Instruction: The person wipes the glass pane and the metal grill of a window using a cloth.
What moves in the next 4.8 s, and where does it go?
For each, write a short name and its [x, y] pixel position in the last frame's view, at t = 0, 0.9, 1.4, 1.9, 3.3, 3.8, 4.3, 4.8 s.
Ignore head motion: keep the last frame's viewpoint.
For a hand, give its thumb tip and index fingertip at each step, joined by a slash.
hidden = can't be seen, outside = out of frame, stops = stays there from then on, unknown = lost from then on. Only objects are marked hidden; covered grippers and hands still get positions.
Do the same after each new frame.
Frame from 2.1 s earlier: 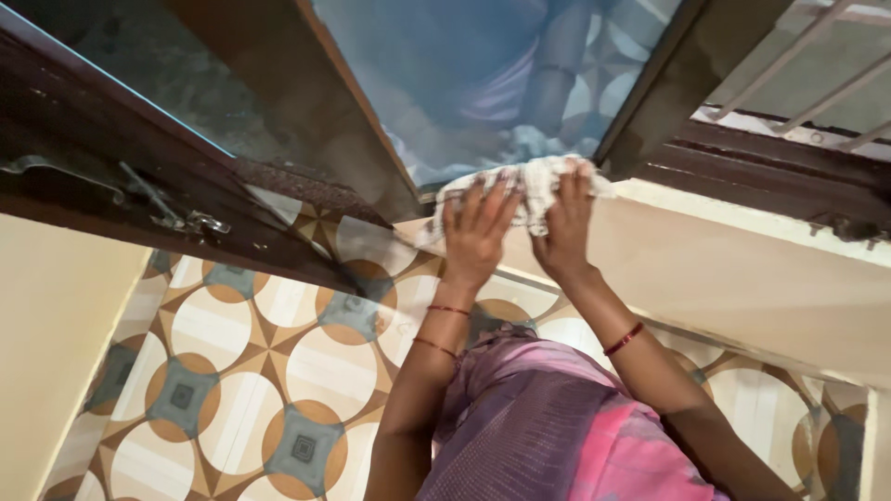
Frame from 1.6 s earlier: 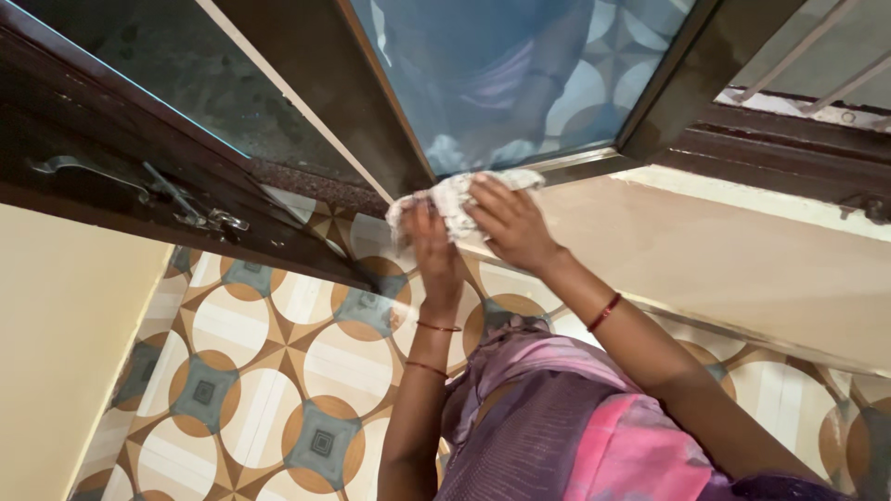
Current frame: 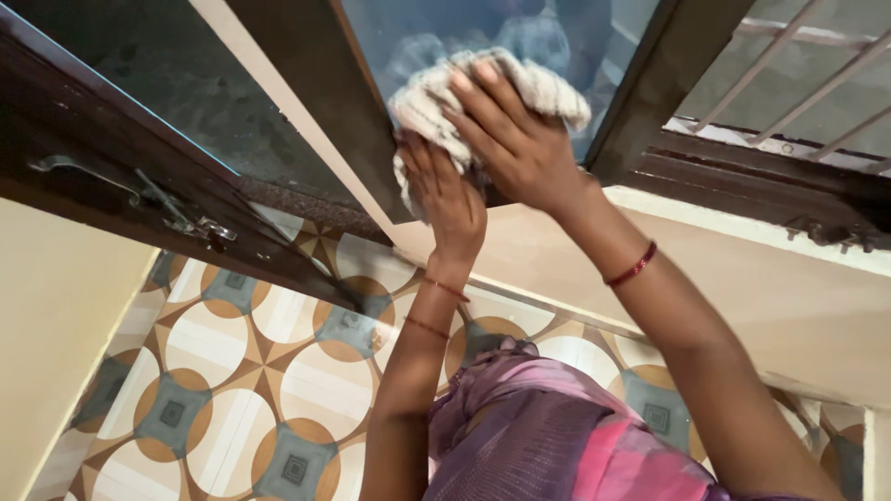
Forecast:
white checked cloth: [466, 111] [598, 38] [593, 43] [497, 43] [402, 52] [476, 191] [478, 34] outside
left hand: [473, 171]/[441, 132] [554, 113]/[577, 62] [559, 118]/[578, 64] [657, 29]/outside [474, 32]/outside [481, 221]/[456, 196] [474, 108]/[438, 62] [494, 90]/[495, 16]
right hand: [476, 133]/[453, 99] [621, 79]/[633, 30] [615, 74]/[627, 29] outside unknown

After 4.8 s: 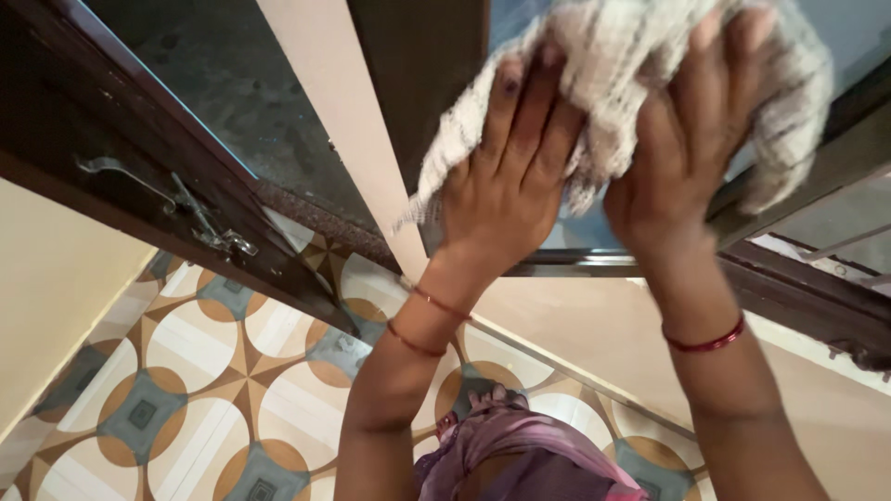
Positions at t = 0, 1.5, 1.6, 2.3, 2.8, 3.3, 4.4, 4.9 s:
white checked cloth: [613, 84] [662, 90] [629, 132] [715, 56] [800, 110] [669, 217] [603, 262] [493, 251]
left hand: [543, 151]/[560, 89] [608, 137]/[647, 88] [586, 167]/[615, 129] [663, 128]/[669, 57] [733, 151]/[797, 83] [621, 261]/[646, 236] [562, 287]/[586, 266] [483, 273]/[489, 256]
right hand: [626, 125]/[641, 72] [670, 118]/[685, 76] [638, 157]/[647, 121] [734, 81]/[752, 42] [809, 124]/outside [685, 234]/[686, 227] [627, 285]/[627, 264] [530, 274]/[517, 252]

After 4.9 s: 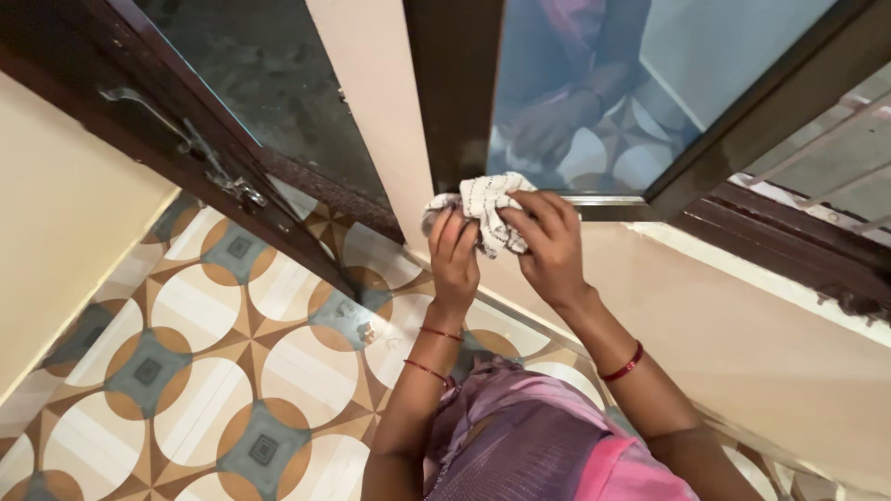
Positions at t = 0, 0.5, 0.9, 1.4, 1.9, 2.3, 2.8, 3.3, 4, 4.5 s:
white checked cloth: [484, 209] [501, 32] [483, 169] [485, 74] [627, 59] [582, 176] [591, 133] [750, 84] [629, 219] [540, 188]
left hand: [475, 234]/[480, 215] [467, 48]/outside [475, 205]/[468, 171] [498, 126]/[470, 69] [623, 75]/[639, 5] [563, 212]/[567, 175] [576, 185]/[562, 131] [761, 113]/[839, 54] [604, 243]/[639, 216] [532, 222]/[530, 195]
right hand: [522, 232]/[508, 208] [557, 50]/outside [515, 190]/[500, 164] [541, 88]/[527, 53] [728, 56]/[723, 12] [611, 202]/[606, 184] [612, 152]/[599, 130] unknown

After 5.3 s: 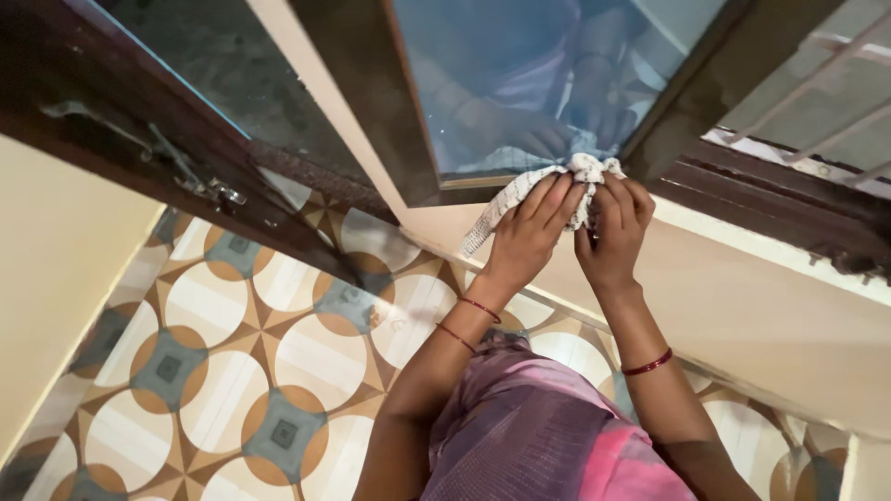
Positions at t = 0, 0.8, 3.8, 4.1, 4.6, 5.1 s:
white checked cloth: [564, 188] [420, 90] [607, 41] [608, 112] [586, 154] [677, 31]
left hand: [556, 216]/[577, 180] [417, 151]/[408, 114] [630, 71]/outside [584, 161]/[608, 112] [558, 194]/[587, 156] [675, 79]/outside
right hand: [583, 218]/[593, 188] [463, 131]/[448, 112] [708, 21]/outside [628, 126]/[638, 115] [611, 164]/[618, 157] unknown

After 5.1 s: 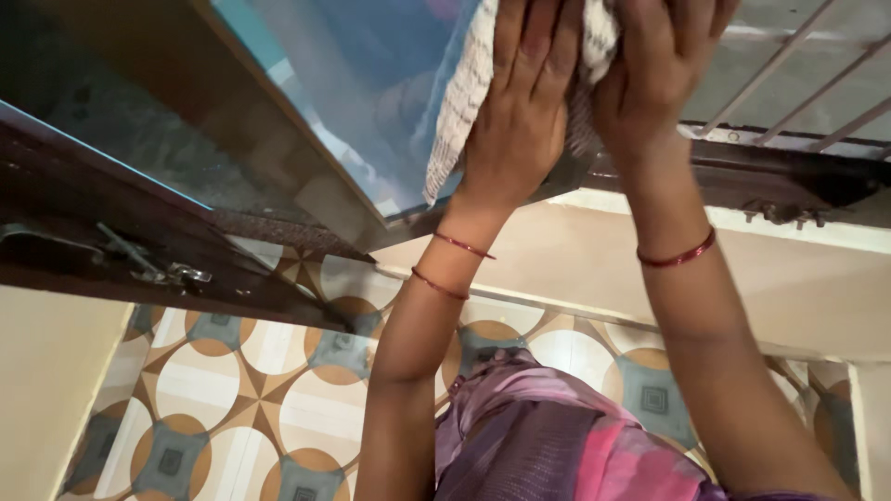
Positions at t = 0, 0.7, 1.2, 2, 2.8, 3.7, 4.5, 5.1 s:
white checked cloth: [536, 49] [543, 156] [637, 179] [521, 196] [413, 218] [504, 163] [478, 198] [425, 71]
left hand: [551, 85]/[572, 11] [523, 201]/[537, 162] [572, 218]/[593, 195] [507, 221]/[523, 195] [418, 242]/[399, 216] [472, 194]/[477, 174] [456, 235]/[461, 200] [387, 102]/[393, 51]

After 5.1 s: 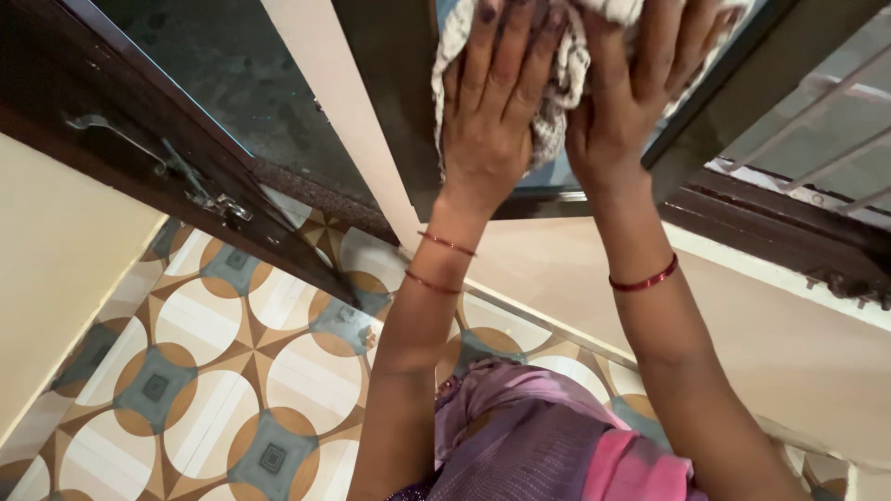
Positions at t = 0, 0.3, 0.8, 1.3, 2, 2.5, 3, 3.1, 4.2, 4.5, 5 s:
white checked cloth: [568, 56] [552, 97] [515, 160] [588, 40] [572, 195] [674, 86] [678, 97] [651, 127] [711, 104] [651, 156] [630, 179]
left hand: [513, 78]/[550, 25] [500, 142]/[520, 96] [515, 223]/[480, 179] [601, 80]/[621, 0] [553, 232]/[570, 195] [623, 107]/[690, 55] [632, 138]/[675, 90] [615, 167]/[649, 123] [650, 139]/[711, 94] [611, 189]/[648, 151] [597, 202]/[641, 167]
right hand: [596, 59]/[593, 7] [555, 132]/[553, 102] [513, 178]/[500, 164] unknown

